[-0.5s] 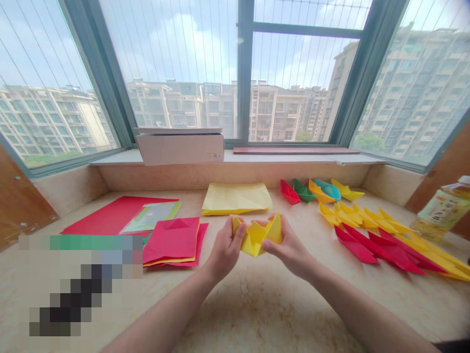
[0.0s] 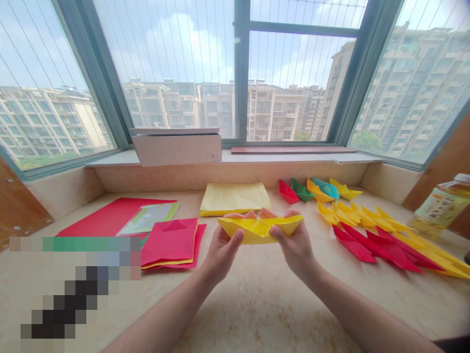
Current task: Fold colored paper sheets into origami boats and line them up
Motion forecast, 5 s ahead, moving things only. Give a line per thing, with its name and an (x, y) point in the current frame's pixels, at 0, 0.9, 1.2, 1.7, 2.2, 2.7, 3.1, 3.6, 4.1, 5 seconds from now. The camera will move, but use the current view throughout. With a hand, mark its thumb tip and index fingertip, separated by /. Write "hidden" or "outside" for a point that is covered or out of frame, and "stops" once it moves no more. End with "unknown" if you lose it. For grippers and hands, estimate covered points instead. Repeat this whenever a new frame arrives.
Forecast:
yellow origami boat: (259, 229) (259, 227) (261, 229) (263, 233) (259, 230) (261, 240) (259, 230) (258, 230) (253, 230) (230, 220)
left hand: (244, 231)/(242, 219) (256, 240)/(244, 219) (255, 240)/(247, 216) (255, 243)/(256, 225) (256, 246)/(253, 219) (257, 246)/(260, 241) (256, 233)/(257, 229) (254, 233)/(257, 229) (247, 228)/(247, 244) (244, 222)/(242, 235)
right hand: (273, 227)/(285, 220) (269, 236)/(280, 207) (270, 232)/(281, 207) (271, 235)/(282, 223) (269, 242)/(277, 212) (271, 241)/(275, 237) (268, 226)/(267, 218) (268, 223)/(267, 233) (277, 227)/(255, 247) (289, 205)/(290, 193)

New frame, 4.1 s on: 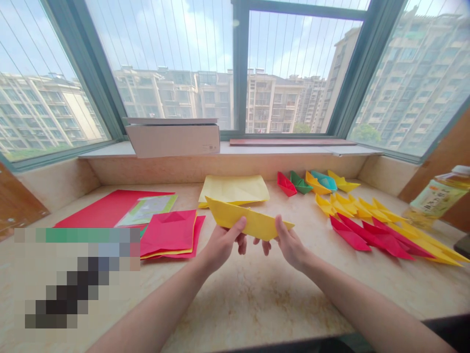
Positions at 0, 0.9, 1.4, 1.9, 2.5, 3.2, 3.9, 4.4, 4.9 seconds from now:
yellow origami boat: (251, 221) (228, 211) (231, 205) (233, 219) (235, 223) (230, 217) (236, 217) (252, 232) (237, 214)
red origami boat: (286, 185) (284, 183) (278, 186) (236, 195) (239, 197) (236, 191) (238, 179) (254, 203) (261, 189)
left hand: (245, 219)/(246, 235) (242, 213)/(240, 226) (240, 215)/(237, 214) (241, 211)/(241, 204) (241, 215)/(247, 211) (239, 216)/(242, 210) (251, 235)/(248, 222) (257, 256)/(260, 227) (245, 229)/(240, 212)
right hand: (276, 217)/(254, 237) (287, 196)/(289, 185) (291, 191)/(288, 191) (254, 225)/(248, 222) (260, 231)/(248, 221) (261, 230)/(253, 220) (263, 222)/(255, 221) (271, 220)/(261, 218) (278, 205)/(274, 199)

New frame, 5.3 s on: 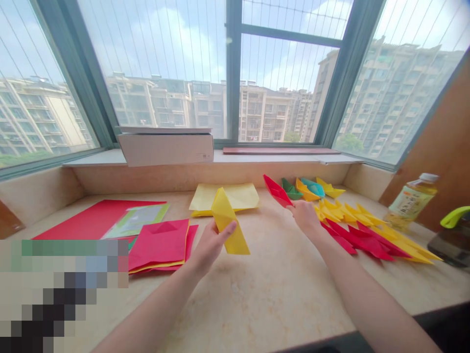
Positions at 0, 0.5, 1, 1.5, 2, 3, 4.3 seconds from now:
yellow origami boat: (229, 222) (233, 226) (229, 224) (236, 228) (237, 230) (250, 244) (244, 245)
left hand: (236, 223)/(235, 221) (241, 228)/(240, 223) (234, 221)/(231, 217) (235, 220)/(233, 214) (226, 216)/(238, 212) (248, 236)/(252, 224) (242, 238)/(250, 231)
right hand: (288, 206)/(287, 209) (287, 204)/(289, 197) (286, 206)/(284, 205) (282, 206)/(277, 202) (244, 247)/(236, 229) (253, 240)/(247, 236) (249, 237)/(245, 239)

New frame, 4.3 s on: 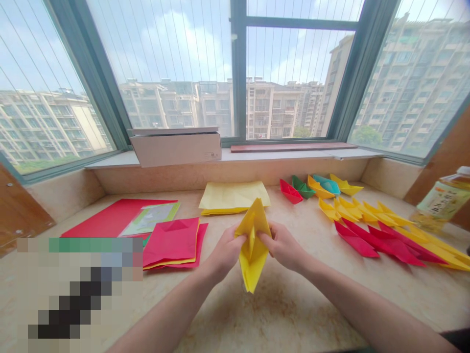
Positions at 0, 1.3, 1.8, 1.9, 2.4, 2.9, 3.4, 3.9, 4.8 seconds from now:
yellow origami boat: (253, 244) (258, 251) (260, 251) (255, 242) (239, 218) (254, 203) (279, 196) (273, 191) (272, 191)
left hand: (251, 237)/(260, 230) (257, 238)/(266, 237) (257, 238)/(264, 232) (252, 228)/(256, 222) (233, 217)/(234, 212) (238, 216)/(239, 211) (243, 220)/(248, 224) (248, 225)/(251, 231) (248, 229)/(251, 236)
right hand: (259, 236)/(255, 238) (262, 227)/(260, 234) (265, 222)/(266, 232) (264, 220)/(262, 221) (251, 269)/(245, 240) (275, 217)/(263, 206) (290, 205)/(282, 205) (285, 205)/(280, 194) (292, 206)/(290, 196)

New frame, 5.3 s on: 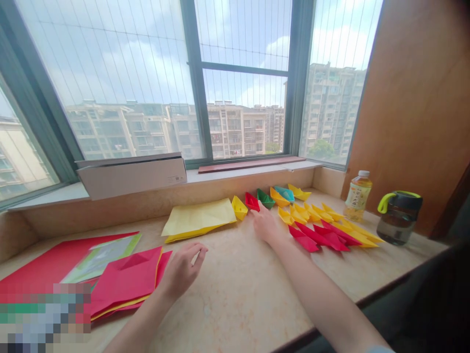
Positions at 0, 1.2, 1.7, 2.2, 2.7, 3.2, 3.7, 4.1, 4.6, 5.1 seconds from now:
red square paper sheet: (127, 278) hidden (125, 283) (182, 245) (217, 241) (210, 248) (208, 249) (209, 250) (206, 257) (211, 260)
right hand: (257, 219)/(251, 211) (254, 224)/(245, 222) (254, 225)/(246, 222) (241, 231)/(234, 228) (226, 236)/(226, 228) (227, 234)/(228, 233) (229, 231)/(226, 235) (229, 230)/(227, 230) (235, 241)/(232, 242) (230, 231)/(226, 235)

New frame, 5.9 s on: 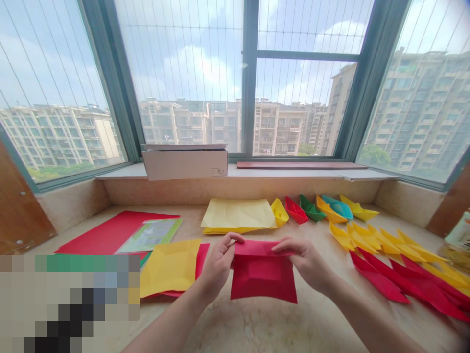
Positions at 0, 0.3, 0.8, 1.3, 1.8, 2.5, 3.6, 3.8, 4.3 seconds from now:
red square paper sheet: (263, 271) (263, 269) (270, 255) (265, 266) (267, 262) (267, 254) (262, 266) (265, 266) (261, 255)
left hand: (241, 244)/(244, 243) (249, 247)/(251, 249) (250, 260)/(257, 257) (250, 247)/(255, 248) (250, 244)/(252, 244) (248, 243)/(241, 232) (259, 252)/(265, 255) (264, 257)/(269, 259) (258, 249)/(263, 251)
right hand: (286, 257)/(273, 253) (284, 259)/(272, 262) (274, 258)/(270, 251) (277, 246)/(276, 250) (284, 237)/(278, 238) (304, 229)/(274, 232) (268, 260)/(262, 246) (270, 254)/(268, 246) (273, 254)/(270, 241)

